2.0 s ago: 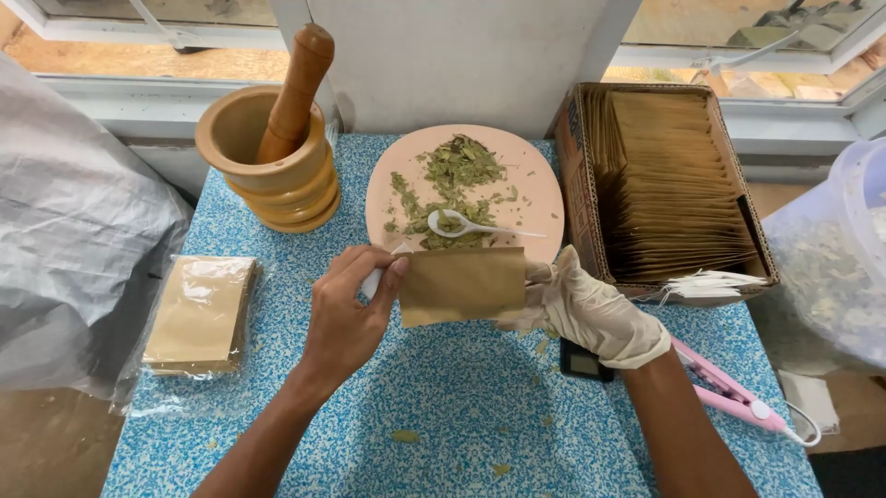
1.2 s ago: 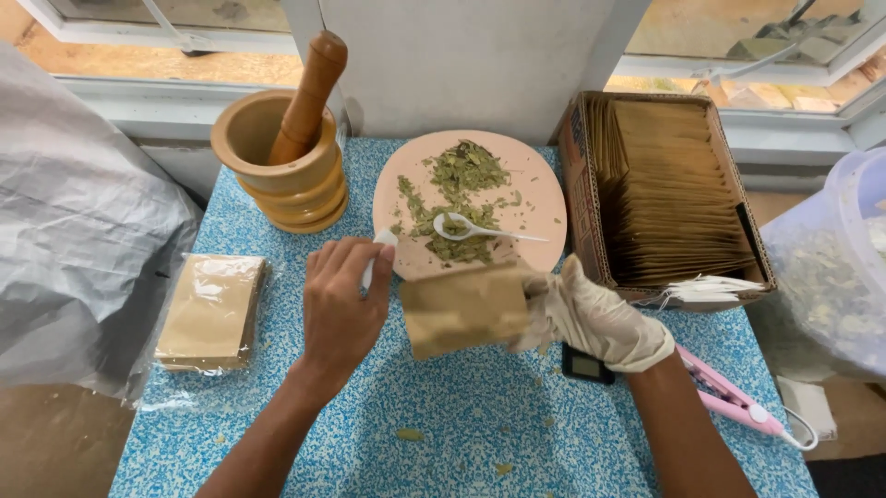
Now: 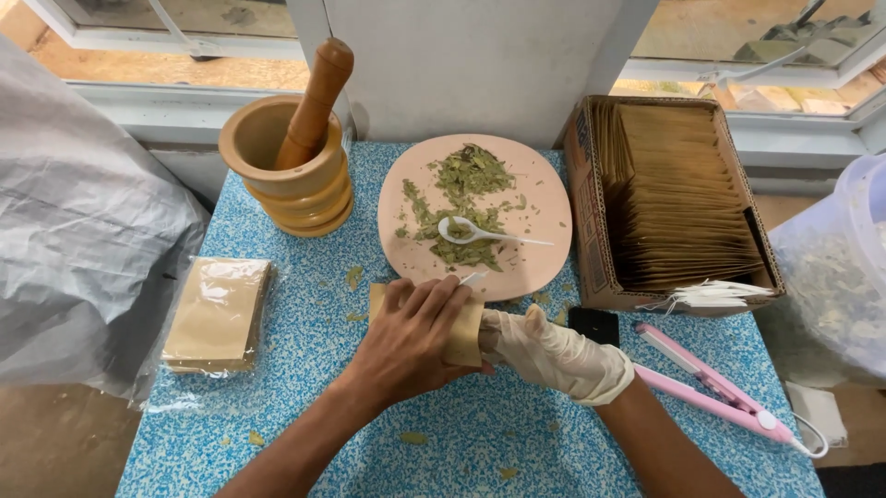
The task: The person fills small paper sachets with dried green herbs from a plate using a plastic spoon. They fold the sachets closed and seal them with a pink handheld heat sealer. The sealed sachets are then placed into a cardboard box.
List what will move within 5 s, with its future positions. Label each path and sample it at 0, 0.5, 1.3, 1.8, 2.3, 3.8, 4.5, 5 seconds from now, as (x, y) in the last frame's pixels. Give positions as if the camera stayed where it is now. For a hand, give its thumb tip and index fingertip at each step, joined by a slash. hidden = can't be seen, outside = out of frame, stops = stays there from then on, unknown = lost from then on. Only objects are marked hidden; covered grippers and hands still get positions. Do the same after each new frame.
brown paper sachet: (429, 325) (434, 330) (435, 331) (404, 301) (408, 301) (404, 300) (411, 307) (412, 311)
white herb tea bag: (464, 281) (472, 284) (482, 286) (506, 268) (487, 276) (482, 286) (476, 299) (476, 316)
left hand: (493, 369)/(473, 289) (488, 368)/(478, 295) (482, 377)/(479, 300) (459, 322)/(434, 269) (466, 322)/(427, 265) (466, 319)/(424, 263) (465, 330)/(445, 272) (457, 351)/(454, 279)
right hand: (498, 311)/(461, 294) (480, 317)/(465, 303) (497, 296)/(503, 288) (510, 279)/(519, 270) (488, 296)/(497, 281) (478, 308)/(485, 295) (478, 288)/(482, 280) (476, 362)/(473, 298)

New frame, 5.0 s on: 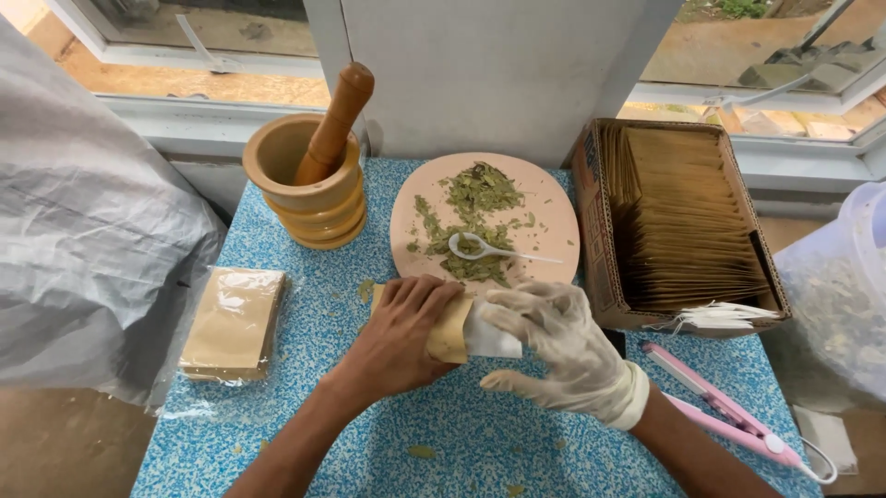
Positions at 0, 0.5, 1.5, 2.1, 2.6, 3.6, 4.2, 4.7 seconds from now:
brown paper sachet: (424, 322) (432, 329) (447, 344) (453, 353) (458, 359) (450, 349) (441, 338) (451, 347)
white herb tea bag: (487, 329) (496, 339) (497, 362) hidden hidden hidden hidden hidden
left hand: (466, 363)/(465, 292) (474, 371)/(472, 300) (481, 395)/(489, 319) (490, 395)/(494, 329) (489, 406)/(496, 339) (487, 391)/(488, 324) (482, 371)/(477, 304) (489, 387)/(488, 309)
right hand: (486, 374)/(485, 311) (503, 339)/(521, 345) (481, 420)/(475, 370) (479, 438)/(469, 356) (474, 450)/(473, 336) (476, 438)/(475, 348) (506, 342)/(510, 315) (511, 351)/(491, 334)

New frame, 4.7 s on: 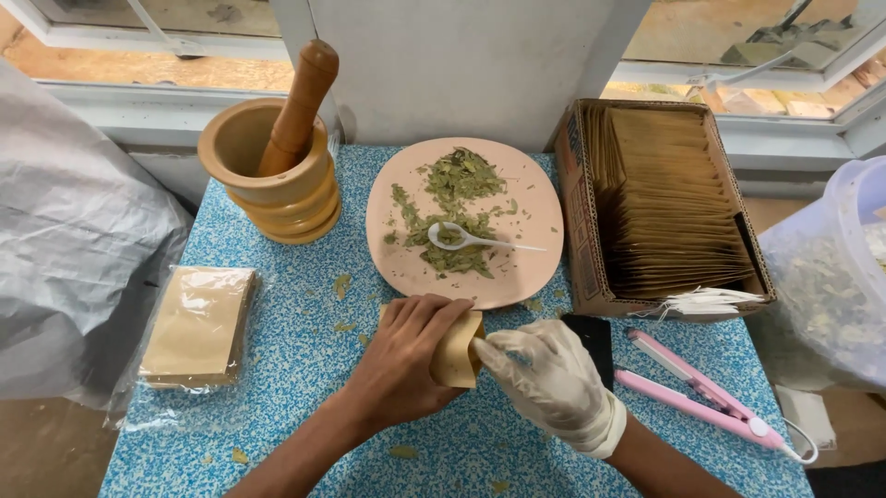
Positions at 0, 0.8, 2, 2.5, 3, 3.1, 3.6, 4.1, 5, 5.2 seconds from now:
brown paper sachet: (433, 344) (440, 353) (444, 359) (441, 360) (437, 357) (437, 356) (433, 351) (434, 354) (419, 334) (416, 332)
left hand: (474, 384)/(471, 304) (474, 395)/(479, 319) (479, 408)/(485, 338) (477, 404)/(479, 337) (471, 399)/(472, 333) (472, 398)/(472, 332) (470, 393)/(472, 324) (472, 392)/(474, 328) (464, 354)/(452, 291) (466, 347)/(450, 292)
right hand: (495, 346)/(472, 332) (483, 401)/(459, 358) (477, 430)/(472, 330) (465, 441)/(464, 328) (460, 443)/(462, 355) (461, 441)/(461, 333) (456, 437)/(455, 349) (451, 437)/(454, 363) (492, 347)/(477, 326) (495, 353)/(476, 330)

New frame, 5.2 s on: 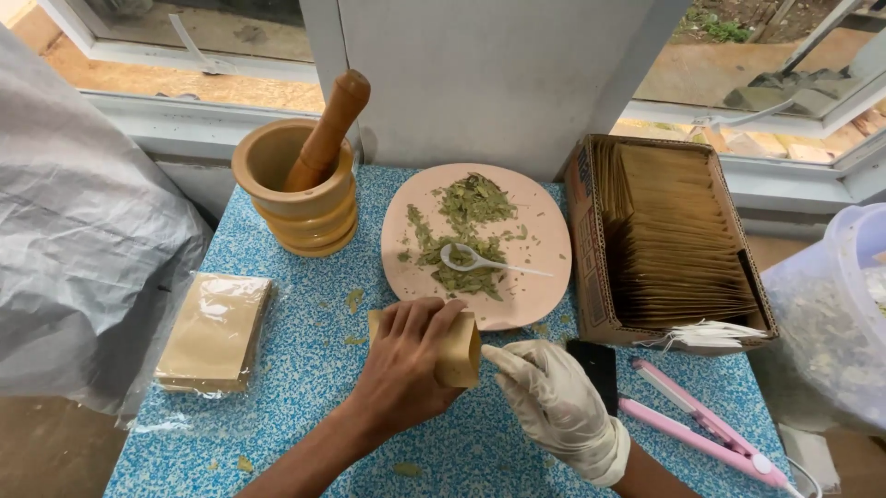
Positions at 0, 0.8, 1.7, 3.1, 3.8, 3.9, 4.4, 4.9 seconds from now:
brown paper sachet: (428, 346) (452, 351) (480, 345) (482, 398) (500, 380) (502, 378) (484, 405) (490, 385)
left hand: (476, 363)/(464, 308) (499, 392)/(475, 313) (462, 338)/(464, 333) (478, 356)/(474, 368) (452, 326)/(454, 331) (446, 321)/(451, 315) (479, 363)/(480, 367) (473, 348)/(472, 356)
right hand: (505, 370)/(488, 346) (503, 370)/(502, 343) (506, 366)/(538, 311) (496, 366)/(498, 362) (516, 342)/(522, 335) (516, 340)/(521, 334) (497, 364)/(495, 364) (513, 345)/(511, 345)

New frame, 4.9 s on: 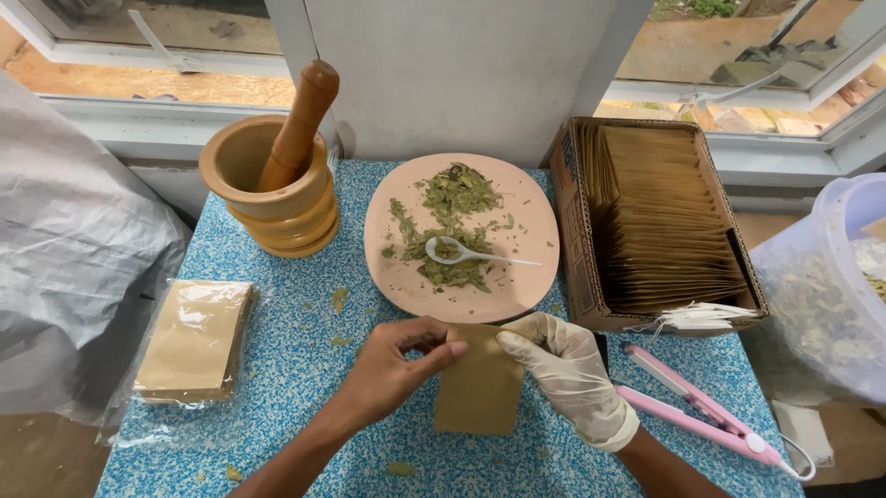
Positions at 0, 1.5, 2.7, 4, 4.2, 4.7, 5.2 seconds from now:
brown paper sachet: (480, 379) (471, 356) (471, 366) (478, 378) stops
pink handheld heat sealer: (699, 411) (706, 409) (556, 346) (555, 363) stops
left hand: (461, 343)/(461, 351) (451, 332)/(457, 340) (463, 342)/(467, 335) (465, 358)/(477, 348) (467, 358)/(477, 347) stops
right hand: (503, 337)/(501, 338) (669, 416)/(675, 360) (509, 359)/(517, 331) (510, 372)/(521, 337) (511, 370)/(522, 338) (510, 374)/(520, 343) (512, 373)/(520, 350)

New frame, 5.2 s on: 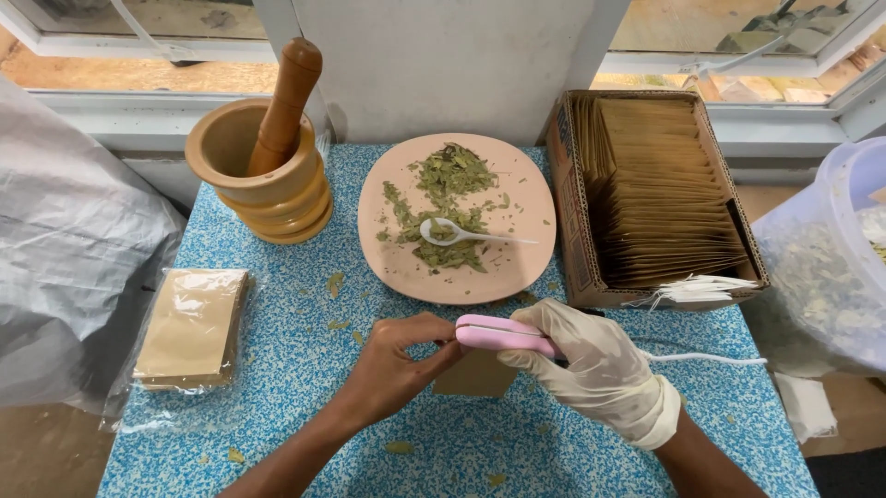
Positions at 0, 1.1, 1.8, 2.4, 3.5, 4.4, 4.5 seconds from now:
brown paper sachet: (475, 365) (491, 312) (484, 326) stops
pink handheld heat sealer: (548, 343) (567, 306) (554, 317) stops
left hand: (465, 344)/(475, 329) (454, 327)/(455, 317) (455, 328)/(451, 306) (456, 326)/(458, 315) stops
right hand: (507, 353)/(515, 330) (527, 305)/(533, 281) (511, 325)/(524, 299) (510, 328)/(523, 302) (515, 316)/(526, 294) stops

